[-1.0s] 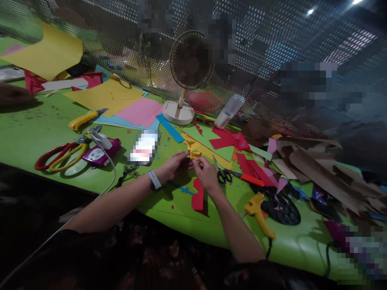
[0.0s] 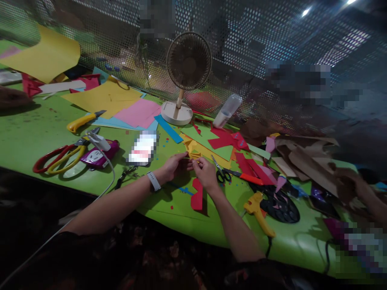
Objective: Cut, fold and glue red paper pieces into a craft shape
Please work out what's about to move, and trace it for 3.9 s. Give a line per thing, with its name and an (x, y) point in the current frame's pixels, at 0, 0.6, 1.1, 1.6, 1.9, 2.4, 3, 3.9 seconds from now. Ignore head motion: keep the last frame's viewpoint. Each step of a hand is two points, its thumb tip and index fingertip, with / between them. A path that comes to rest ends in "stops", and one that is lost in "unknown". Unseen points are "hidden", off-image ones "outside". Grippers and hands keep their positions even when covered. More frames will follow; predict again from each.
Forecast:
left hand: (188, 154)/(191, 156) (193, 159)/(192, 158) (194, 158)/(192, 159) (191, 153)/(189, 153) (193, 155)/(191, 156) (193, 154)/(191, 155) (200, 162)/(194, 167) (193, 161)/(190, 137)
right hand: (193, 160)/(192, 165) (194, 160)/(193, 165) (193, 160)/(193, 166) (196, 156)/(199, 155) (192, 156)/(190, 164) (199, 155)/(200, 165) (201, 156)/(204, 166) (209, 155)/(209, 145)

